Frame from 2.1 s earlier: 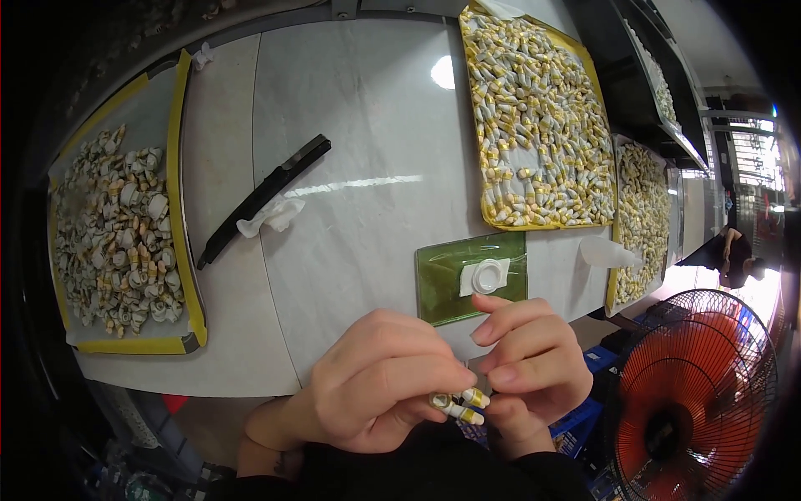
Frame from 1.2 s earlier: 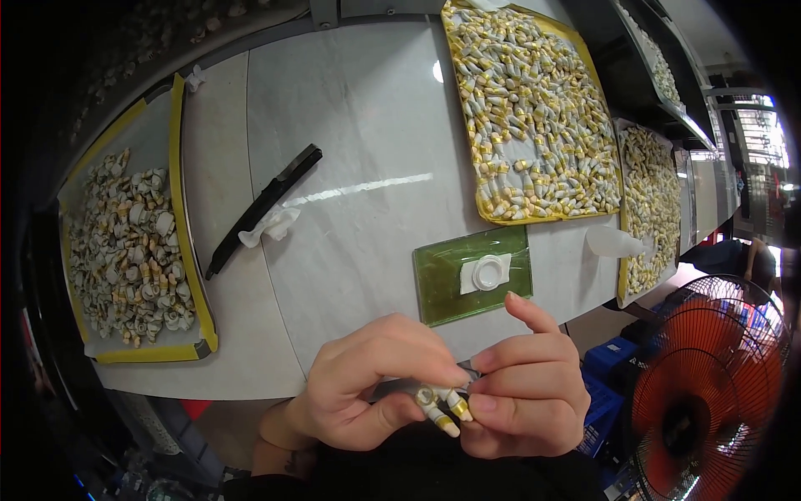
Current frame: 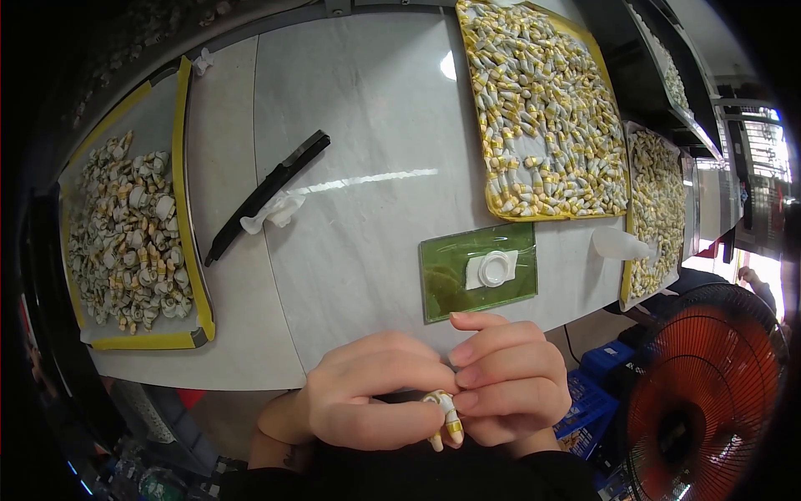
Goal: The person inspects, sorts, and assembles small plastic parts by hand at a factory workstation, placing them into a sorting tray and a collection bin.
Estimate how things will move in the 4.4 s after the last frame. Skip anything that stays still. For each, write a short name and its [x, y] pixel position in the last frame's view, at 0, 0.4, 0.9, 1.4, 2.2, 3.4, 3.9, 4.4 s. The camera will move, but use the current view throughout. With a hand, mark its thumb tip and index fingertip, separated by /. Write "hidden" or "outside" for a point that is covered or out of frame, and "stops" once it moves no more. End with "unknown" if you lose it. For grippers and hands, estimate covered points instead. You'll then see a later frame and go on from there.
white and gold figurine torso with arms: [444, 413] [443, 408] [396, 399] [395, 391] [460, 391] [444, 394] stops
left hand: [445, 419]/[438, 410] [444, 411]/[439, 402] [402, 410]/[353, 375] [407, 400]/[361, 366] [470, 413]/[455, 379] [452, 416]/[430, 384] [451, 415]/[432, 388] [450, 417]/[433, 390]
right hand: [435, 405]/[451, 397] [434, 398]/[448, 387] [423, 401]/[436, 394] [429, 391]/[446, 382] [465, 404]/[470, 368] [445, 409]/[456, 379] [447, 411]/[456, 380] unknown

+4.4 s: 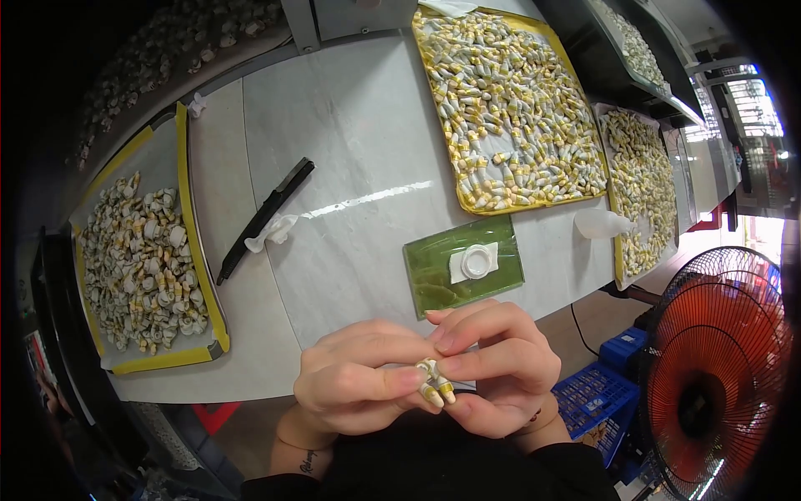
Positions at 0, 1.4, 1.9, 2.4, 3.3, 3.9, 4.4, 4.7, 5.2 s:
white and gold figurine torso with arms: [434, 382] [490, 319] [341, 324] [297, 353] [187, 152] [187, 152] hidden hidden hidden
left hand: [447, 401]/[423, 371] [460, 360]/[455, 332] [320, 375]/[309, 350] [261, 402]/[268, 355] [122, 258]/[109, 238] [150, 236]/[125, 198] unknown

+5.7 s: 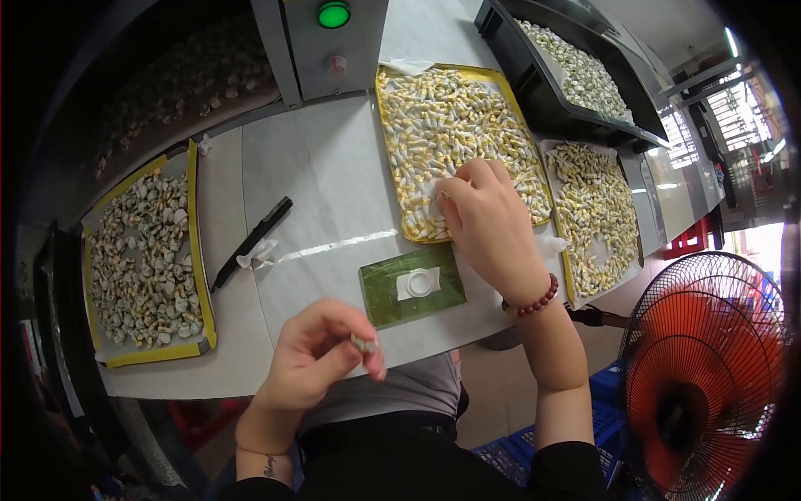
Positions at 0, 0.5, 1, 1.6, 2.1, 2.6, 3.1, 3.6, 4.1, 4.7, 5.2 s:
white and gold figurine torso: [364, 343] [335, 334] [341, 338] [343, 332] [341, 332] [341, 328] [361, 343] [360, 349] [364, 354] [361, 356] [330, 344]
small white and gold figurine arm: hidden hidden [461, 299] [454, 294] [444, 293] [436, 311] [424, 336] [371, 349] [372, 356] [369, 358] [331, 346]
left hand: [355, 363]/[372, 353] [312, 334]/[346, 331] [324, 360]/[360, 316] [333, 354]/[356, 307] [312, 340]/[348, 323] [315, 334]/[348, 324] [336, 345]/[369, 339] [342, 354]/[363, 346] [353, 358]/[367, 349] [353, 367]/[367, 345] [308, 344]/[351, 344]
right hand: [453, 200]/[449, 189] [471, 271]/[467, 255] [468, 307]/[464, 290] [457, 297]/[456, 284] [459, 294]/[453, 285] [451, 297]/[442, 288] [418, 328]/[426, 314] [367, 355]/[370, 337] [368, 356]/[375, 350] [375, 363]/[381, 346] [613, 238]/[616, 228]

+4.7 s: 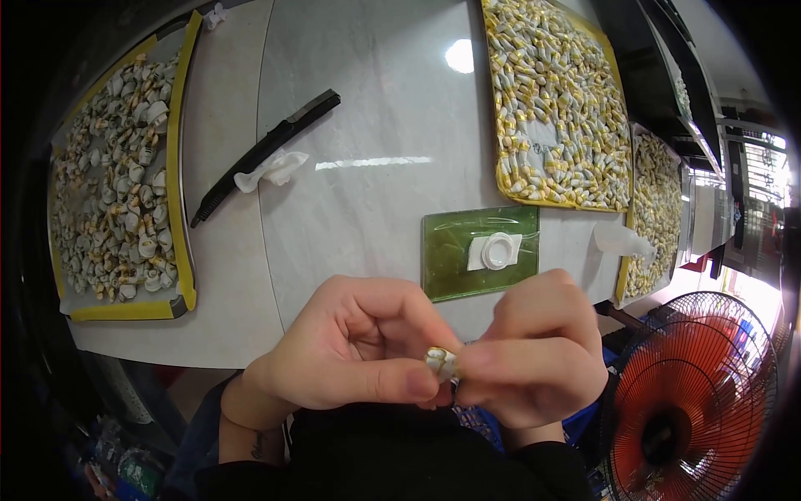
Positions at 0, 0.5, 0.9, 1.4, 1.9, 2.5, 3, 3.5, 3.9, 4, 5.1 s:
white and gold figurine torso: [439, 363] [415, 362] [425, 380] [426, 403] [413, 340] [417, 334] [447, 377] [448, 375] [449, 385] [453, 398] [461, 430]
small white and gold figurine arm: [454, 371] [416, 365] [441, 405] [441, 431] [434, 358] [436, 354] [455, 402] [465, 398] [469, 403] [474, 412] [474, 441]
small white and gold figurine arm: hidden hidden hidden [664, 308] [521, 273] [515, 320] [504, 383] [481, 378] [473, 385] [477, 393] [481, 426]
left hand: [431, 384]/[446, 343] [389, 374]/[436, 352] [419, 408]/[437, 350] [442, 440]/[443, 387] [395, 386]/[431, 316] [408, 365]/[423, 306] [451, 402]/[449, 348] [456, 410]/[449, 351] [457, 416]/[454, 361] [459, 423]/[459, 375] [465, 424]/[463, 411]
right hand: [461, 376]/[480, 357] [662, 246]/[666, 237] [654, 248]/[657, 241] [665, 311]/[675, 289] [525, 284]/[534, 269] [524, 281]/[520, 264] [489, 368]/[527, 365] [459, 380]/[496, 380] [455, 384]/[486, 381] [460, 391]/[490, 389] [464, 431]/[497, 420]

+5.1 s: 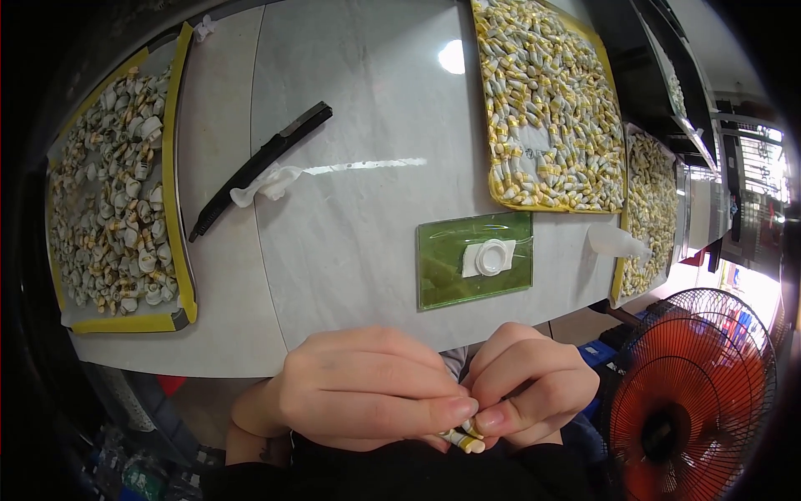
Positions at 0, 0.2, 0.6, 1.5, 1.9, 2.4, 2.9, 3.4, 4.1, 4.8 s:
white and gold figurine torso: [453, 432] [454, 420] [453, 398] [441, 388] hidden hidden hidden hidden hidden hidden
small white and gold figurine arm: [467, 442] [469, 434] [447, 419] [436, 404] hidden hidden hidden hidden hidden hidden
small white and gold figurine arm: [473, 427] [478, 420] [462, 410] [450, 395] hidden hidden hidden hidden hidden hidden
white and gold figurine torso: hidden hidden hidden hidden hidden hidden [400, 417] [411, 336] [404, 336] [426, 357]
small white and gold figurine arm: hidden hidden hidden hidden hidden hidden hidden [559, 279] [512, 275] [479, 315]
left hand: [457, 426]/[454, 414] [465, 421]/[462, 397] [454, 413]/[461, 385] [434, 405]/[427, 392] [88, 192]/[83, 158] [148, 13]/outside [422, 449]/[413, 409] [405, 375]/[426, 300] [391, 364]/[408, 303] [402, 368]/[428, 339]
right hand: [457, 432]/[488, 421] [460, 438]/[484, 421] [430, 398]/[460, 375] [439, 377]/[452, 369] [571, 267]/[582, 241] [571, 249]/[582, 232] [545, 183]/[544, 172] [554, 291]/[560, 270] [521, 282]/[523, 268] [500, 314]/[517, 309]

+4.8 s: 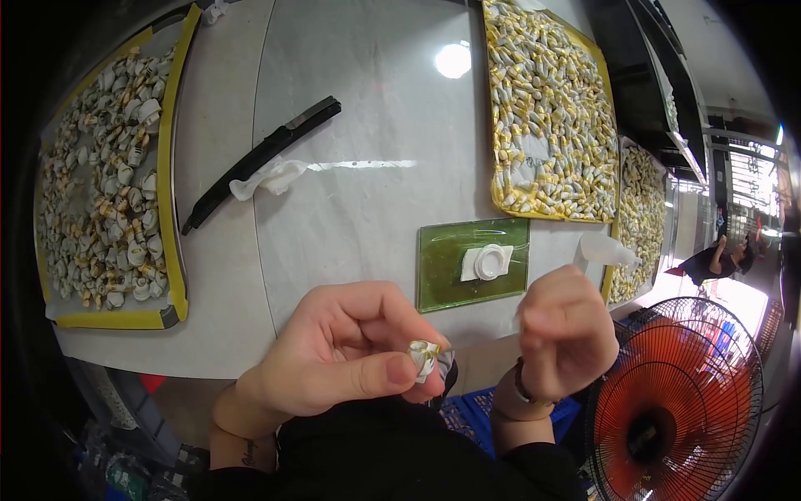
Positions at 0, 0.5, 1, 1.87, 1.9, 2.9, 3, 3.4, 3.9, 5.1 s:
white and gold figurine torso: [424, 358] [418, 363] [418, 374] [416, 369] [420, 368] [403, 368] [402, 367] [409, 368] [408, 365] [403, 351]
small white and gold figurine arm: [473, 317] [436, 363] [432, 377] [412, 369] [416, 369] [394, 380] [393, 380] [403, 382] [407, 384] [414, 367]
small white and gold figurine arm: hidden hidden hidden hidden hidden hidden hidden hidden [522, 299] [494, 271]
left hand: [403, 369]/[425, 340] [395, 372]/[422, 351] [403, 392]/[416, 367] [408, 371]/[440, 355] [410, 372]/[441, 357] [391, 382]/[421, 348] [390, 382]/[420, 348] [403, 383]/[423, 347] [410, 380]/[415, 347] [394, 368]/[417, 332]
right hand: [493, 316]/[512, 312] [422, 358]/[451, 357] [423, 369]/[447, 375] [667, 262]/[669, 254] [656, 258]/[660, 250] [648, 248]/[646, 246] [651, 248]/[648, 247] [664, 313]/[672, 303] [517, 306]/[530, 296] [506, 280]/[509, 269]

